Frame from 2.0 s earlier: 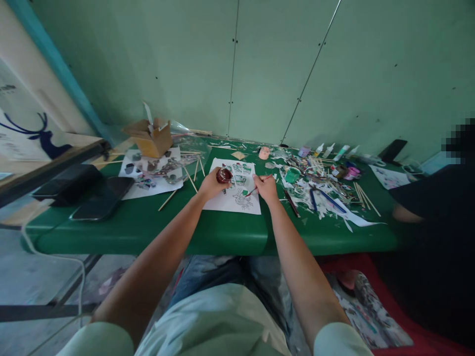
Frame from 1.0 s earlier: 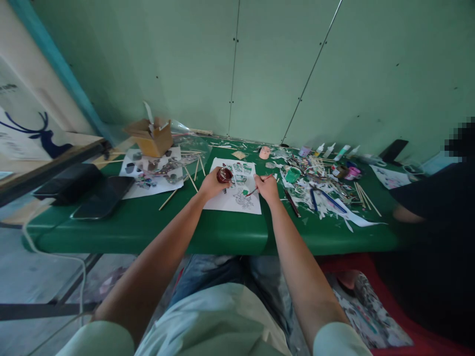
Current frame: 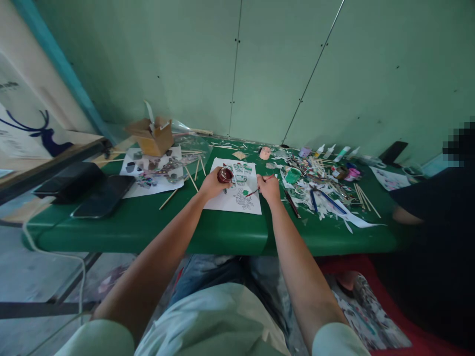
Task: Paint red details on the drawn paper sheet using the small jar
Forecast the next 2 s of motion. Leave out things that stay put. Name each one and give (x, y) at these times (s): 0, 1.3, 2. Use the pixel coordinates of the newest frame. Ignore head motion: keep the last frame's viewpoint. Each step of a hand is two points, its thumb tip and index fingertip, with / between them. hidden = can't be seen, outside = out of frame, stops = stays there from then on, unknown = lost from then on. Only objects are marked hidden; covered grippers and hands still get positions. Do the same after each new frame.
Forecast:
thin paintbrush: (258, 189) (265, 176) (252, 177)
right hand: (258, 175)/(258, 187) (272, 166)/(261, 176) (256, 171)/(251, 178)

